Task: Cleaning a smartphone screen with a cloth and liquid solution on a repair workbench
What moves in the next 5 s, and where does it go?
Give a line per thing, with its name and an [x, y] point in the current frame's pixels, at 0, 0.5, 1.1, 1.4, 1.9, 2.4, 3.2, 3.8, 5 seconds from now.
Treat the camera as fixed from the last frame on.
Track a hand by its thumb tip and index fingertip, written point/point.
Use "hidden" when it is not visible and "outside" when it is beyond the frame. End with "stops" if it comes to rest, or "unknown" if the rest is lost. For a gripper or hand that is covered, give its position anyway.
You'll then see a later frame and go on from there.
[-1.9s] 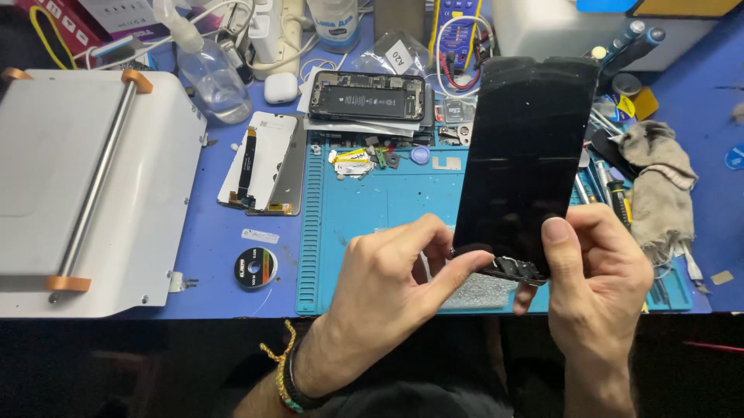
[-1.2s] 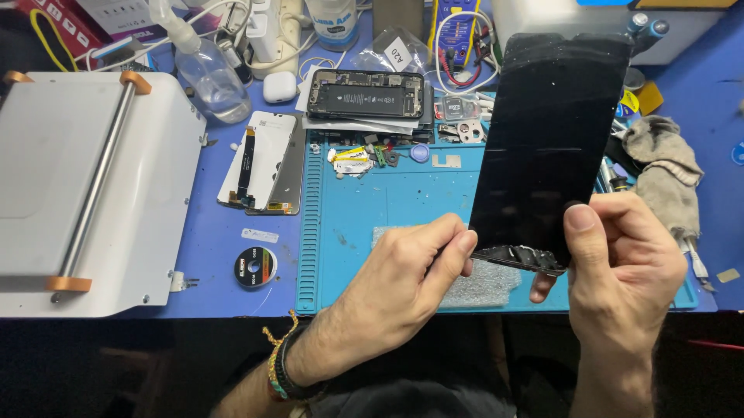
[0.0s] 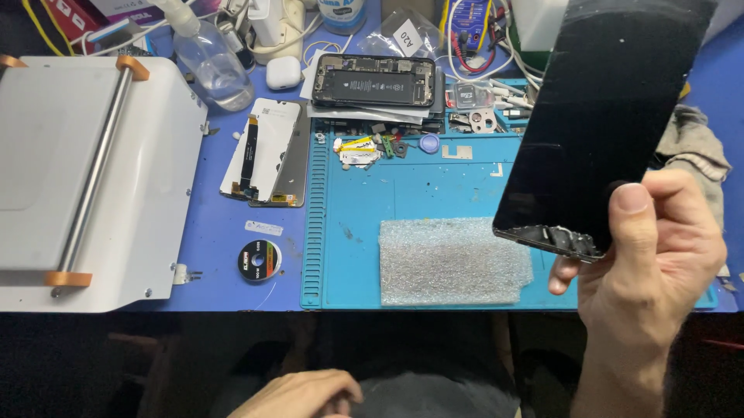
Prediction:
black smartphone screen panel: [600, 124] [575, 138] [548, 139] [653, 119] [600, 123] [583, 138] [613, 128] [649, 129] [624, 131]
left hand: [345, 417]/[354, 405] [498, 236]/[459, 269] [477, 260]/[470, 290] [437, 308]/[440, 328] [318, 385]/[302, 377] [501, 263]/[455, 278] [513, 277]/[483, 255] [465, 248]/[486, 250] [471, 258]/[479, 250]
right hand: [628, 188]/[624, 203] [602, 202]/[600, 222] [583, 203]/[586, 220] [693, 195]/[687, 207] [636, 186]/[640, 205] [601, 217]/[610, 233] [633, 199]/[636, 222] [682, 200]/[685, 204] [664, 198]/[656, 217]

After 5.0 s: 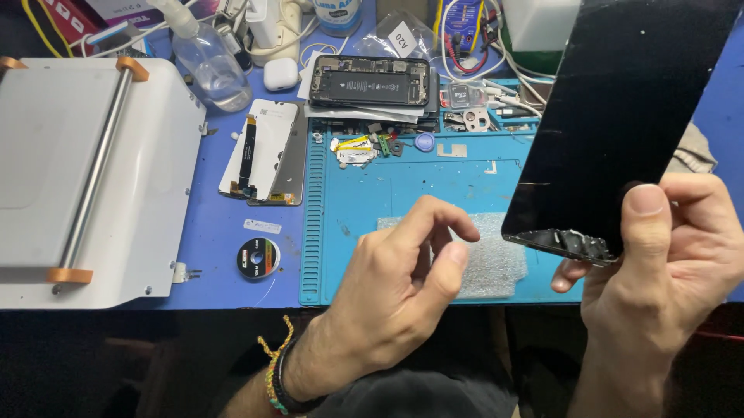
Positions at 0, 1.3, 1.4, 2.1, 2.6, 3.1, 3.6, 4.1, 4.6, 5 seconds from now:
black smartphone screen panel: [607, 125] [561, 130] [558, 129] [544, 134] [539, 132] [538, 131] [540, 126] [539, 132] [532, 134] [522, 136]
left hand: [461, 249]/[469, 241] [537, 241]/[515, 197] [534, 246]/[511, 205] [516, 250]/[513, 206] [510, 242]/[513, 194] [511, 244]/[503, 217] [532, 244]/[503, 210] [526, 246]/[504, 212] [512, 243]/[511, 204] [501, 243]/[510, 195]
right hand: [645, 188]/[639, 208] [575, 200]/[578, 231] [578, 199]/[580, 233] [575, 200]/[577, 228] [566, 196]/[568, 220] [567, 194]/[568, 219] [570, 195]/[572, 220] [569, 202]/[571, 223] [561, 200]/[567, 222] [553, 194]/[556, 217]

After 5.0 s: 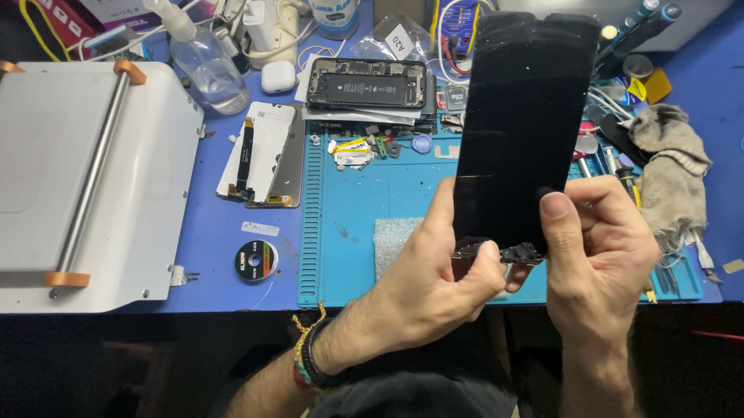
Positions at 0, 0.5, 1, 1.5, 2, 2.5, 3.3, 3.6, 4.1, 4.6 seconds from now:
black smartphone screen panel: [521, 137] [524, 134] [522, 133] [520, 133] [521, 131] [516, 134] [517, 140] [517, 138] [510, 138] [502, 146]
left hand: [500, 244]/[510, 196] [508, 244]/[509, 204] [521, 247]/[502, 213] [495, 244]/[500, 202] [499, 261]/[505, 200] [498, 253]/[498, 205] [495, 252]/[497, 201] [478, 259]/[493, 197] [488, 251]/[488, 205] [498, 240]/[486, 203]
right hand: [552, 195]/[556, 218] [556, 191]/[556, 207] [560, 192]/[562, 209] [558, 192]/[561, 201] [555, 191]/[559, 205] [553, 191]/[559, 198] [550, 194]/[553, 203] [551, 195]/[553, 205] [547, 194]/[550, 203] [536, 195]/[545, 204]

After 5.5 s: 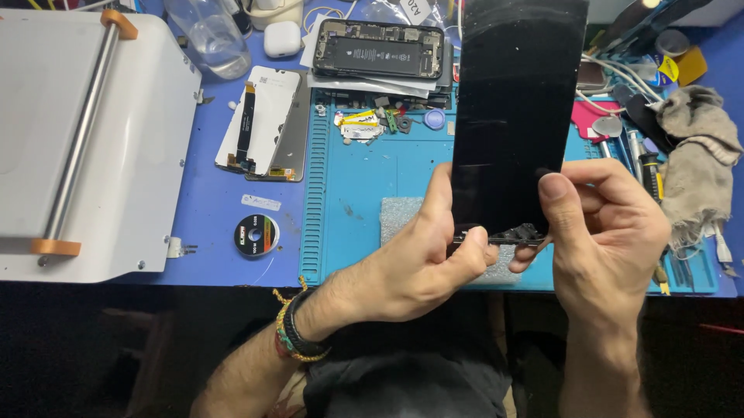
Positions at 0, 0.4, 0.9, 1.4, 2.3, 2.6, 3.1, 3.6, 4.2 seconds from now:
black smartphone screen panel: [515, 111] [542, 110] [547, 111] [544, 111] [551, 110] [542, 113] [548, 113] [546, 114] [544, 108]
left hand: [491, 233]/[493, 195] [477, 222]/[483, 166] [493, 225]/[466, 207] [506, 237]/[484, 200] [499, 235]/[485, 203] [476, 236]/[483, 185] [478, 233]/[476, 225] [473, 224]/[466, 224] [492, 236]/[482, 225]
right hand: [547, 175]/[550, 187] [573, 173]/[579, 188] [571, 172]/[578, 185] [578, 170]/[583, 178] [587, 168]/[592, 179] [581, 172]/[577, 182] [585, 171]/[589, 181] [579, 170]/[586, 181] [589, 163]/[586, 176]

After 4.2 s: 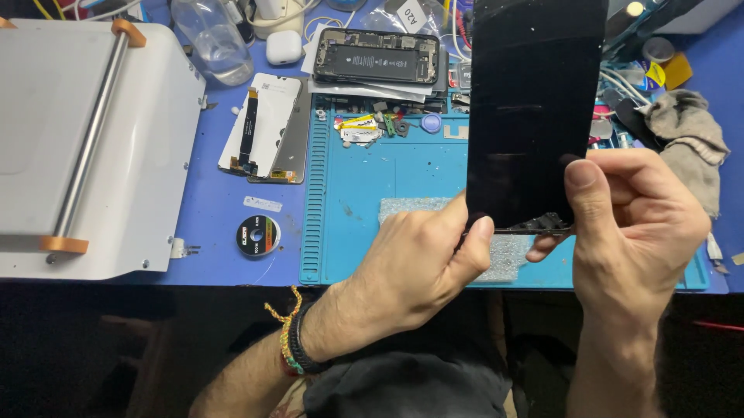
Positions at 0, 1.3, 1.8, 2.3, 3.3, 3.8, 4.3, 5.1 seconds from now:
black smartphone screen panel: [532, 107] [531, 103] [586, 106] [576, 104] [559, 132] [499, 167] [536, 143] [514, 121]
left hand: [486, 229]/[476, 221] [476, 226]/[463, 216] [365, 309]/[376, 342] [184, 393]/[170, 327] [520, 253]/[463, 271] [440, 279]/[447, 307] [164, 370]/[185, 319] [505, 174]/[508, 173]
right hand: [576, 158]/[574, 172] [575, 160]/[572, 172] [635, 159]/[623, 174] [634, 162]/[622, 174] [591, 201]/[596, 208] [541, 225]/[542, 232] [573, 201]/[575, 208] [571, 189]/[547, 188]

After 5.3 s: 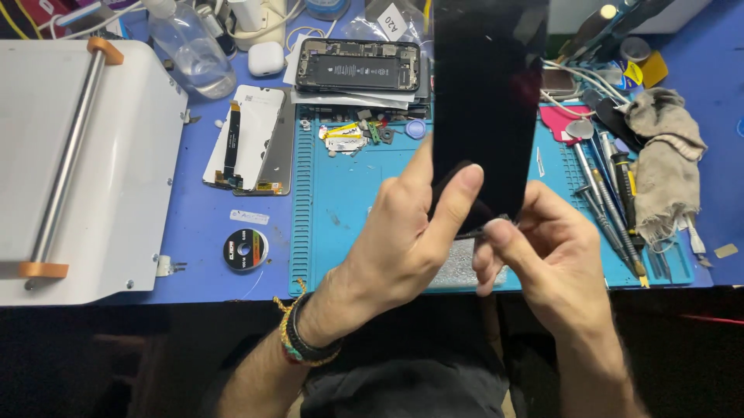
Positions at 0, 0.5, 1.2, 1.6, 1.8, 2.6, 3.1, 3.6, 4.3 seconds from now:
black smartphone screen panel: [485, 116] [482, 122] [500, 139] [497, 135] [494, 132] [485, 119] [478, 117] stops
left hand: [473, 175]/[473, 121] [470, 181]/[469, 141] [474, 207]/[473, 176] [472, 208]/[459, 183] [474, 200]/[469, 163] [471, 183]/[471, 150] [469, 176]/[470, 137] [466, 174]/[464, 118] [467, 178]/[457, 111]
right hand: [489, 223]/[498, 226] [475, 234]/[468, 227] [473, 250]/[477, 251] [474, 255]/[470, 249] [483, 247]/[476, 230] [486, 244]/[473, 229] [489, 232]/[476, 211] [495, 230]/[473, 222] [488, 224]/[483, 240]

